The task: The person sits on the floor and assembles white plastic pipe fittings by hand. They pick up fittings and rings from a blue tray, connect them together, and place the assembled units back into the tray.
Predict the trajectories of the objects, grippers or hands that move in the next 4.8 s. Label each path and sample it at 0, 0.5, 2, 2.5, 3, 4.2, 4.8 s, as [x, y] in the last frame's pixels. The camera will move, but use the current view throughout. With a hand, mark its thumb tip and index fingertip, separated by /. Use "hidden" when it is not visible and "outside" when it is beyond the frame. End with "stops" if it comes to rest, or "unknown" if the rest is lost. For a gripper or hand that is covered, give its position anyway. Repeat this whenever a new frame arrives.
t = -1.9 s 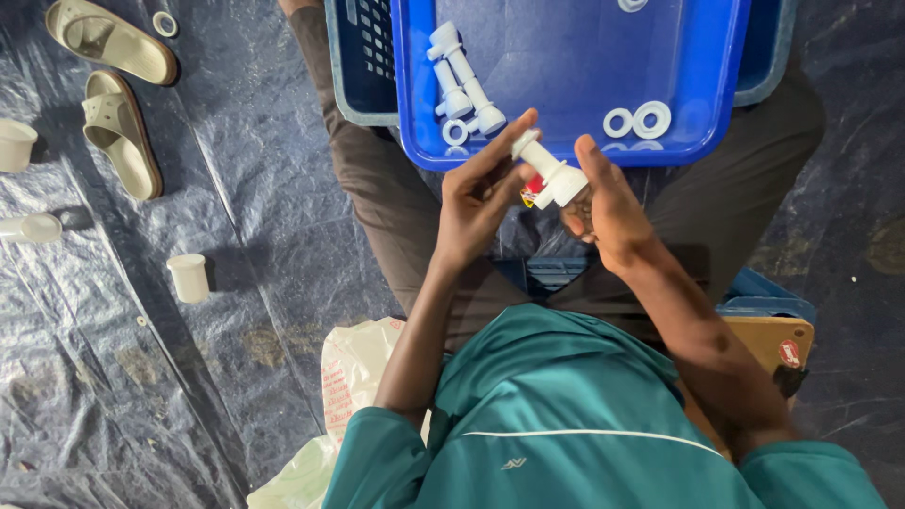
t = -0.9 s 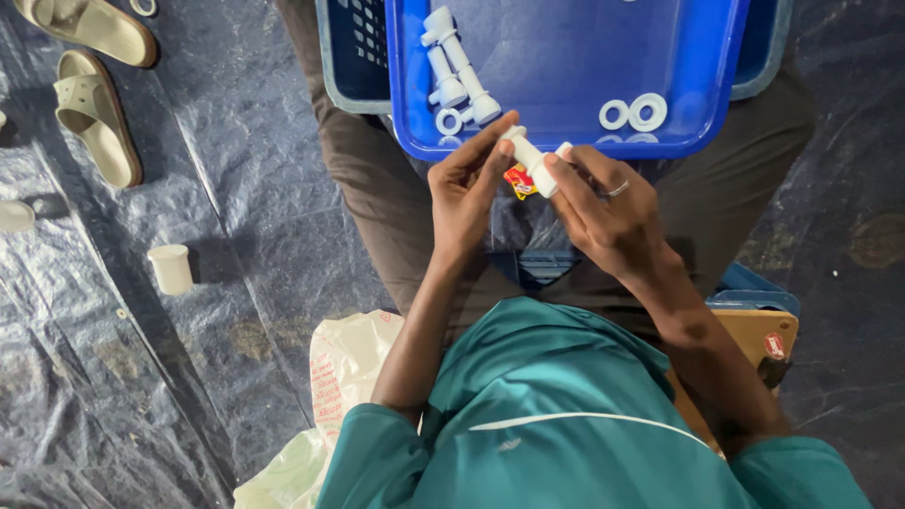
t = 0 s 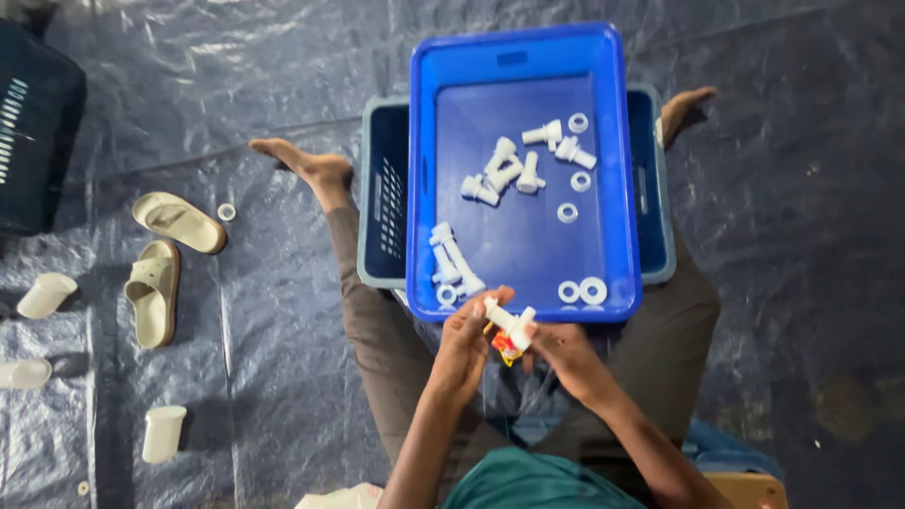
white plastic pipe fitting: [511, 324] [503, 318] [525, 333] [518, 338] [509, 325] [497, 314] [498, 292]
left hand: [477, 307]/[498, 298] [469, 294]/[492, 291] [490, 317]/[510, 301] [481, 324]/[504, 307] [479, 309]/[499, 295] [463, 289]/[483, 280] [462, 276]/[483, 262]
right hand: [520, 352]/[521, 332] [518, 344]/[522, 311] [548, 323]/[518, 337] [539, 336]/[518, 352] [519, 340]/[510, 336] [494, 340]/[516, 310] [505, 324]/[527, 292]

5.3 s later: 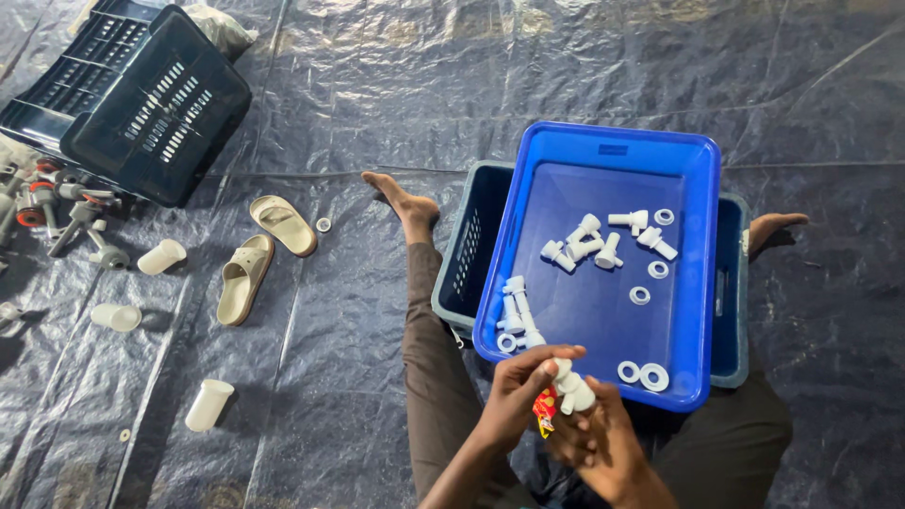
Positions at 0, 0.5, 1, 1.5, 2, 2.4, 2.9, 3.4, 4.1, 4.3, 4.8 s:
white plastic pipe fitting: [571, 389] [679, 365] hidden hidden hidden hidden hidden hidden hidden hidden hidden
white plastic pipe fitting: [557, 256] [557, 256] [558, 266] [558, 272] [595, 306] [596, 321] [594, 340] stops
small white plastic ring: [639, 294] [639, 294] [639, 294] [628, 307] [617, 320] [618, 341] [616, 360] [617, 370] [614, 359] [615, 366] [615, 370]
left hand: [551, 358]/[574, 353] [545, 359]/[556, 341] [527, 336]/[533, 329] [560, 307]/[570, 282] [584, 352]/[593, 323] [573, 381]/[595, 353] [577, 406]/[589, 372] [581, 410]/[595, 376] [586, 413]/[591, 374] [574, 412]/[593, 379] [569, 417]/[597, 381]
right hand: [593, 380]/[581, 420] [680, 388]/[679, 403] [758, 380]/[760, 408] [627, 343]/[623, 324] [625, 361]/[630, 344] [622, 388]/[626, 366] [624, 393]/[618, 386] [621, 393]/[617, 389] [626, 408]/[629, 389] [627, 408]/[623, 392] [625, 414]/[626, 395]

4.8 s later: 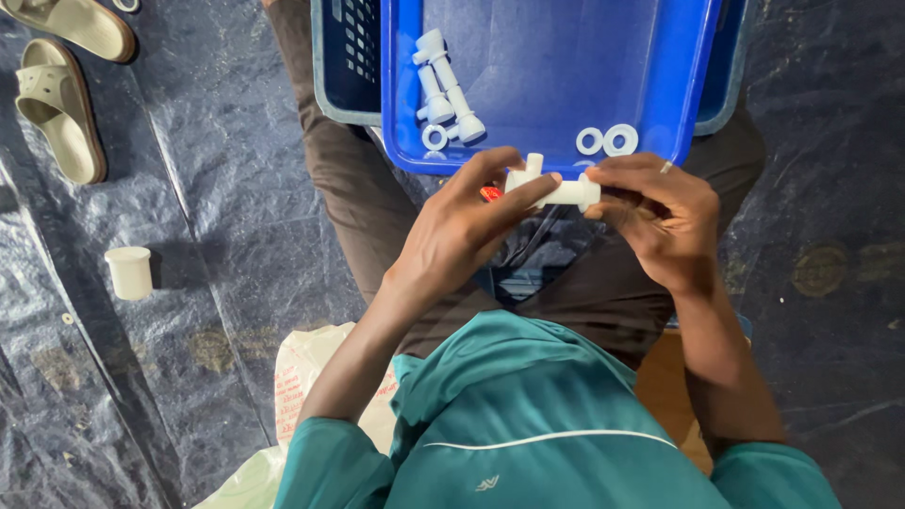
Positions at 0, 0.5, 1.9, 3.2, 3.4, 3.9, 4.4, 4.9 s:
white plastic pipe fitting: [549, 189] [541, 204] [552, 226] [579, 247] [576, 251] [613, 217] [590, 220] [556, 210]
small white plastic ring: [588, 192] [578, 196] [593, 226] [283, 260] stops
small white plastic ring: [590, 140] [590, 140] [590, 140] [590, 140] [604, 146] [596, 170] [570, 181] [528, 181]
left hand: [520, 226]/[555, 180] [539, 232]/[540, 182] [525, 250]/[548, 233] [587, 163]/[574, 147] [605, 141]/[604, 117] [582, 184]/[578, 167] [565, 208]/[576, 182] [529, 201]/[527, 174]
right hand: [592, 203]/[594, 174] [591, 208]/[591, 183] [608, 200]/[587, 235] [604, 243]/[589, 234] [585, 267]/[581, 239] [603, 256]/[628, 204] [573, 254]/[603, 206] [574, 246]/[592, 208]

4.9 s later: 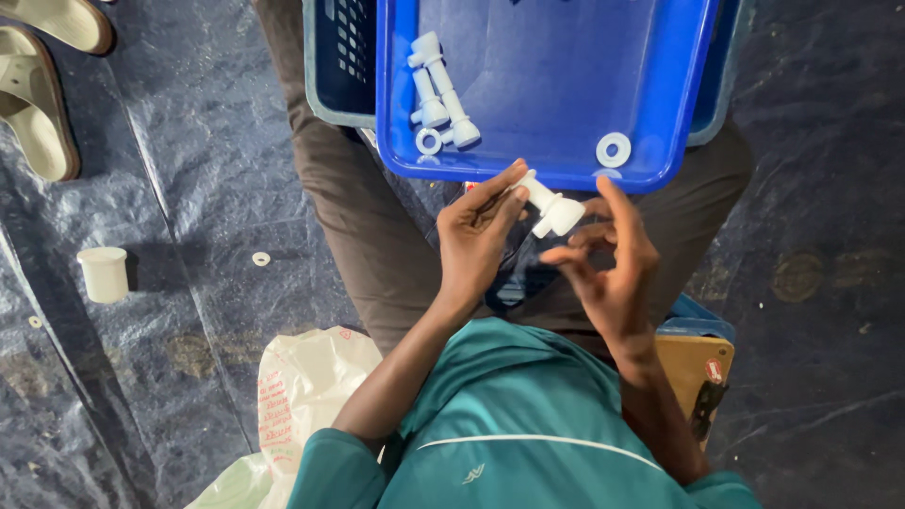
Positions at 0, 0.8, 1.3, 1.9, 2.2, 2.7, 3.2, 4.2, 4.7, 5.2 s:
white plastic pipe fitting: [550, 205] [542, 211] [544, 213] [546, 216] [540, 218] [541, 213] [535, 203] [552, 229] [597, 283] [562, 267]
small white plastic ring: [526, 181] [524, 184] [526, 184] [528, 186] [527, 186] [525, 184] [517, 177] [532, 203] [570, 272] [560, 255]
left hand: [523, 195]/[522, 167] [517, 193]/[518, 171] [518, 197]/[518, 173] [519, 200]/[520, 178] [517, 199]/[516, 178] [518, 198]/[517, 178] [512, 194]/[511, 176] [524, 195]/[547, 171] [583, 293]/[598, 245] [574, 279]/[593, 238]
right hand: [569, 245]/[587, 205] [570, 234]/[586, 219] [556, 251]/[581, 218] [583, 219]/[584, 230] [573, 232]/[577, 233] [580, 231]/[579, 232] [552, 241]/[579, 208] [555, 254]/[564, 238] [621, 261]/[571, 280] [572, 303]/[533, 275]

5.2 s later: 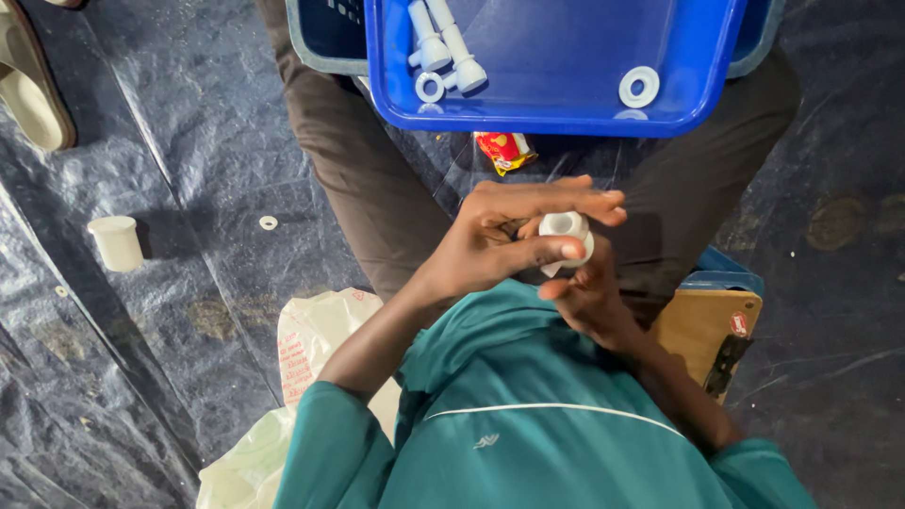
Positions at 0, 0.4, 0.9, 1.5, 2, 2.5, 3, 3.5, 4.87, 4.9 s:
white plastic pipe fitting: [567, 242] [594, 233] [714, 163] [839, 29] [825, 18] outside hidden hidden hidden hidden
white plastic pipe fitting: [464, 62] [464, 62] [464, 62] [464, 62] [464, 62] [464, 62] [464, 62] [464, 59] [546, 130] [546, 124]
small white plastic ring: [563, 230] [572, 199] [682, 143] [822, 2] outside hidden hidden hidden hidden hidden
wide white plastic ring: [639, 86] [639, 86] [655, 68] [669, 51] [563, 38] [226, 167] [262, 199] [130, 150] stops
small white plastic ring: hidden hidden hidden [662, 70] [573, 72] [256, 198] [277, 230] [331, 161] [483, 101] [484, 96]
left hand: [580, 256]/[601, 209] [576, 207]/[600, 168] [637, 115]/[676, 75] [653, 69]/[657, 52] [539, 71]/[587, 26] [230, 182]/[244, 171] [245, 221]/[264, 207] [300, 148]/[331, 126] [476, 90]/[497, 65] [477, 89]/[496, 62]
right hand: [577, 281]/[536, 251] [624, 210]/[602, 201] [768, 171]/[691, 188] [889, 33]/[812, 61] [863, 22]/[794, 51] [822, 13]/outside [555, 57]/outside [493, 79]/[485, 47] [540, 163]/[582, 88] [540, 158]/[579, 91]

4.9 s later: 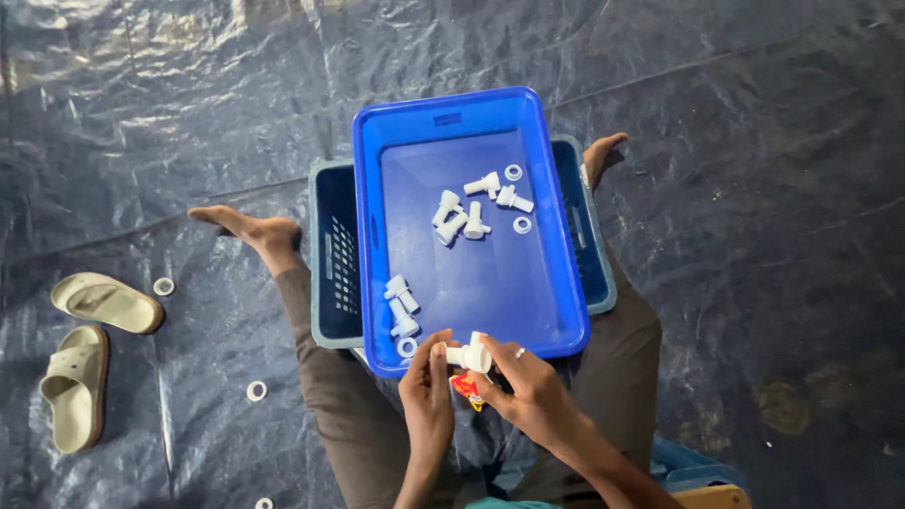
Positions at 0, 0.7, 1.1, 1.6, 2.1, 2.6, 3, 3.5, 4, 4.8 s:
white plastic pipe fitting: [468, 355] [468, 363] [456, 365] [452, 357] [464, 364] [483, 374] [473, 376] [472, 370] [479, 379] [475, 380]
small white plastic ring: [443, 353] [444, 354] [434, 355] [429, 351] [443, 358] [463, 368] [457, 366] [453, 365] [458, 369] [450, 372]
left hand: [437, 350]/[447, 336] [437, 346]/[447, 328] [428, 347]/[433, 324] [423, 348]/[433, 325] [434, 349]/[442, 327] [454, 358]/[461, 336] [448, 356]/[454, 335] [442, 356]/[448, 335] [457, 361]/[460, 340] [450, 363]/[454, 343]
right hand: [474, 377]/[485, 340] [475, 366]/[478, 350] [473, 389]/[477, 350] [478, 381]/[486, 340] [479, 380]/[483, 346] [490, 366]/[480, 374] [481, 395]/[486, 359] [486, 390]/[483, 364] [490, 373]/[469, 398] [475, 398]/[487, 368]

